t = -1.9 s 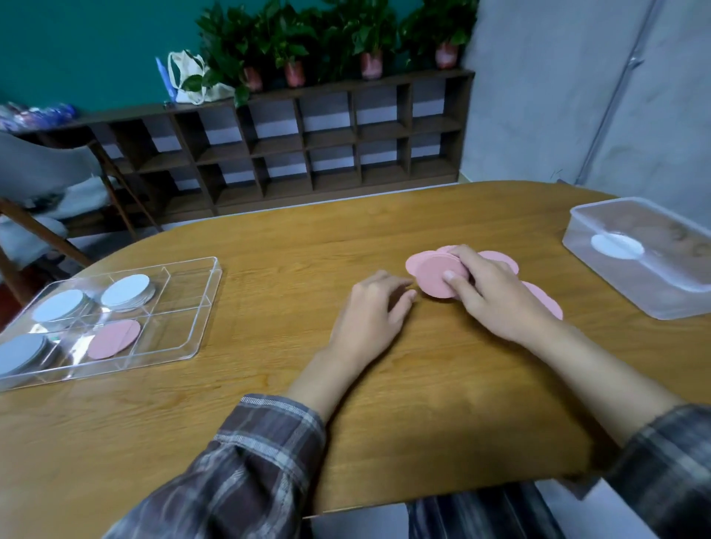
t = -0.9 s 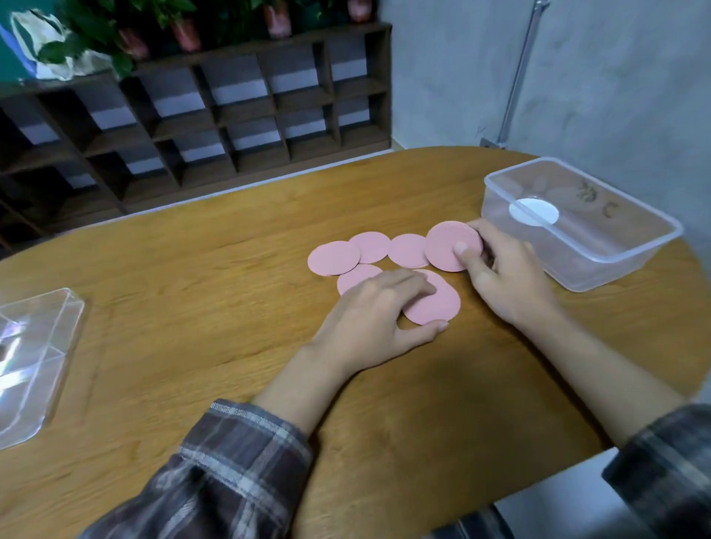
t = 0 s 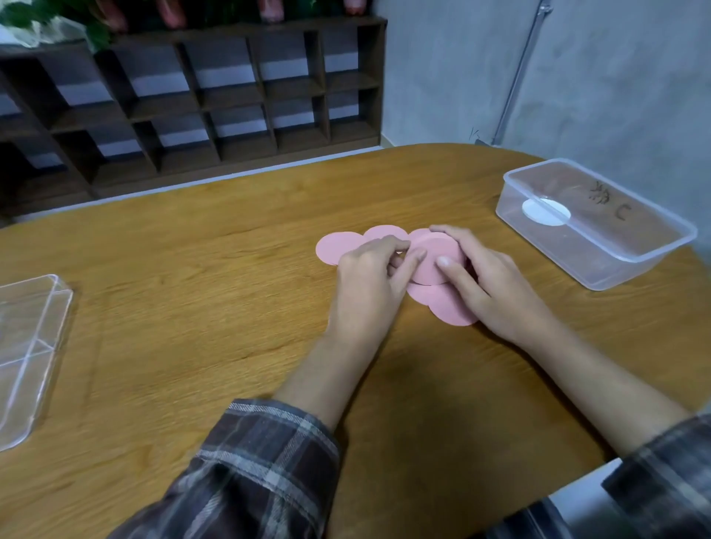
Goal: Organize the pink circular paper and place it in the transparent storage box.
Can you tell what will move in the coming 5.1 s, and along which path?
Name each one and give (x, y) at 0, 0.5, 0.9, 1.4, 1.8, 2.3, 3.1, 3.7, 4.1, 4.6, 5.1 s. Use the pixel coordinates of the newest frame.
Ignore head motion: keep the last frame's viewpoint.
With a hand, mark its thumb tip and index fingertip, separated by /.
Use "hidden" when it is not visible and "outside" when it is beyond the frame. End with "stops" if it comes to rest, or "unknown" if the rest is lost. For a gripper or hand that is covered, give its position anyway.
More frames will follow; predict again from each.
stack of pink paper circles: (437, 256) (464, 238) (460, 246) (452, 248) (442, 259) (461, 244) (456, 245) (437, 260) (446, 258) (437, 263) (414, 263)
pink paper circle: (454, 306) (459, 303) (455, 275) (438, 266) (441, 266) hidden hidden hidden hidden hidden hidden
pink paper circle: (423, 291) (423, 291) (423, 291) (423, 291) (423, 291) (437, 286) (445, 264) (440, 266) hidden hidden hidden
pink paper circle: (365, 274) (365, 274) (365, 274) (365, 274) (365, 274) (365, 274) (365, 274) (372, 281) (375, 284) (382, 282) (379, 300)
left hand: (415, 250)/(407, 250) (476, 329)/(460, 285) (445, 272)/(442, 278) (416, 267)/(414, 243) (420, 263)/(411, 261) (443, 283)/(426, 261) (425, 261)/(425, 244) (426, 260)/(414, 250) (384, 295)/(373, 282) (379, 269)/(379, 275) (375, 269)/(382, 255)
right hand: (443, 259)/(431, 233) (472, 240)/(466, 231) (468, 246)/(456, 230) (472, 243)/(442, 238) (445, 260)/(434, 224) (465, 248)/(458, 229) (472, 242)/(447, 237) (442, 264)/(430, 236) (448, 262)/(437, 238) (446, 266)/(432, 232) (432, 265)/(408, 244)

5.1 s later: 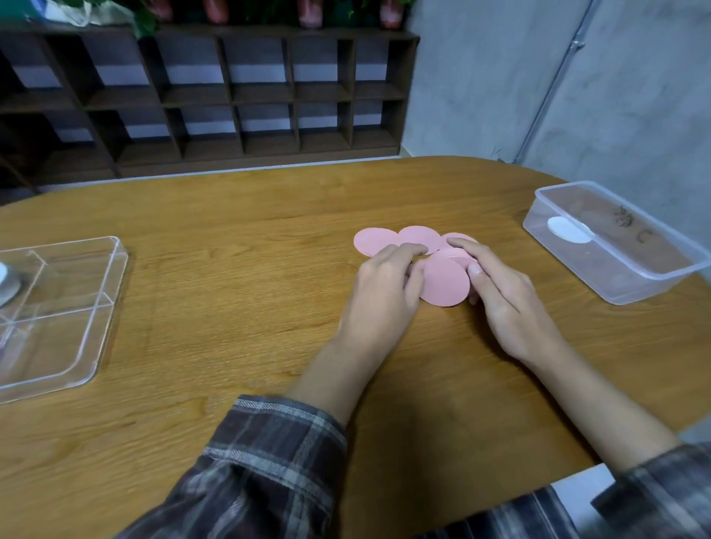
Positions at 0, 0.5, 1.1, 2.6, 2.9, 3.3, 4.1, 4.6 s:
pink paper circle: (377, 241) (377, 241) (378, 239) (443, 280) (445, 279) hidden hidden hidden
pink paper circle: hidden hidden hidden (380, 248) (380, 248) (384, 253) (419, 275) (446, 275)
left hand: (417, 263)/(424, 251) (435, 269)/(428, 259) (411, 257)/(402, 246) (435, 273)/(432, 259) (437, 273)/(427, 263) (396, 270)/(377, 244) (402, 247)/(396, 260) (431, 274)/(429, 250)
right hand: (472, 263)/(449, 242) (444, 283)/(459, 230) (455, 277)/(451, 267) (471, 266)/(457, 233) (458, 273)/(460, 229) (462, 273)/(459, 235) (471, 268)/(468, 227) (477, 266)/(455, 234)

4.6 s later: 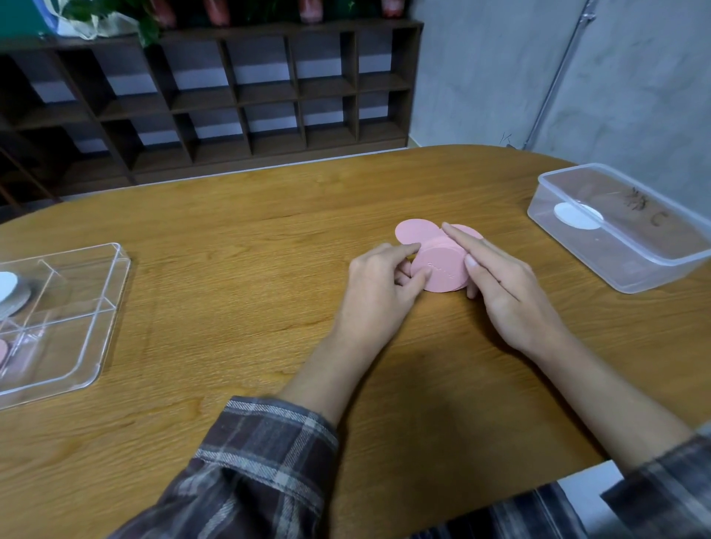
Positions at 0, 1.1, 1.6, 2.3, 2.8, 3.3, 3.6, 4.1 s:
stack of pink paper circles: (443, 261) (479, 250) (477, 248) (465, 256) (484, 250) (502, 246) (502, 246) (492, 245)
pink paper circle: (417, 232) (422, 234) (418, 233) (460, 259) hidden hidden hidden hidden
pink paper circle: (463, 233) (463, 233) (463, 233) (463, 233) (463, 233) (461, 242) (448, 246) (450, 248)
left hand: (425, 268)/(423, 243) (428, 243)/(413, 219) (402, 212)/(395, 225) (449, 257)/(445, 239) (448, 251)/(444, 237) (462, 257)/(448, 230) (451, 251)/(439, 250) (427, 240)/(436, 242)
right hand: (472, 258)/(448, 226) (496, 249)/(491, 218) (493, 245)/(493, 211) (486, 248)/(478, 212) (493, 252)/(496, 212) (513, 246)/(530, 213) (511, 248)/(526, 213) (500, 249)/(508, 206)

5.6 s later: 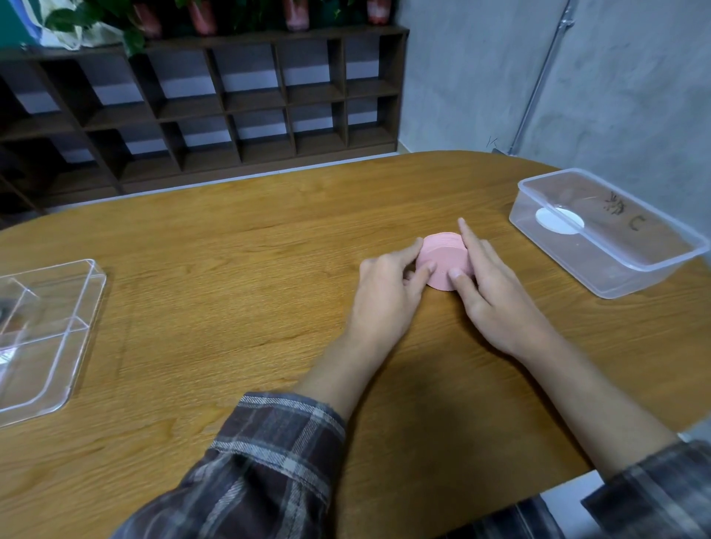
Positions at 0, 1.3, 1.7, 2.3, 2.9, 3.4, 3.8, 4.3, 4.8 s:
stack of pink paper circles: (444, 261) (473, 251) (466, 254) (436, 268) (439, 267) (435, 278) (338, 315) (37, 369) outside
pink paper circle: hidden (420, 238) (413, 260) (435, 276) hidden hidden hidden hidden hidden
left hand: (430, 260)/(420, 236) (399, 234)/(395, 245) (391, 266)/(390, 267) (419, 268)/(416, 250) (417, 266)/(411, 244) (413, 276)/(408, 258) (315, 321)/(310, 300) (8, 382)/outside outside
right hand: (454, 268)/(459, 220) (484, 258)/(483, 225) (475, 260)/(479, 216) (455, 268)/(451, 223) (444, 273)/(450, 226) (446, 280)/(443, 240) (352, 319)/(346, 290) (72, 368)/(68, 333) outside

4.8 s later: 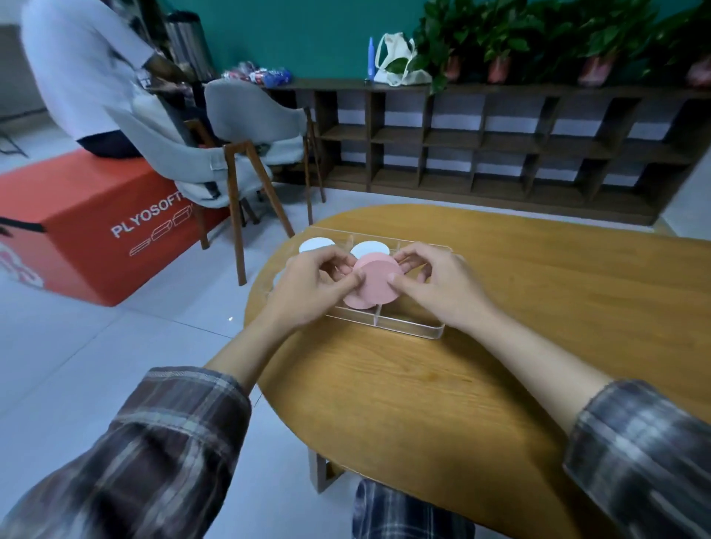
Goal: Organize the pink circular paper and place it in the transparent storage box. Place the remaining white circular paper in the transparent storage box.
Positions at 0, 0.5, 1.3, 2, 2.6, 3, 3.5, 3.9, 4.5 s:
stack of pink paper circles: (377, 278) (361, 281) stops
left hand: (360, 274)/(357, 269) (341, 266)/(342, 276) (402, 280)/(396, 262) outside outside outside outside outside outside
right hand: (391, 279)/(392, 263) (373, 274)/(380, 282) (421, 278)/(421, 246) outside outside outside outside outside outside

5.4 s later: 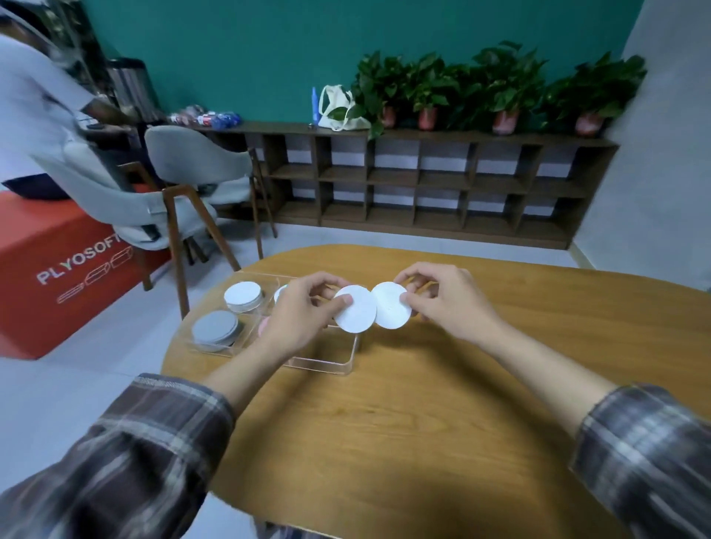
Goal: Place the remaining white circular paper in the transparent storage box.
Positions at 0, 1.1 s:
white paper circle: (354, 309) (245, 292)
white paper circle: (390, 304) (294, 292)
left hand: (348, 296)/(349, 288) (238, 285)/(231, 284)
right hand: (409, 299)/(398, 290) (306, 285)/(304, 281)

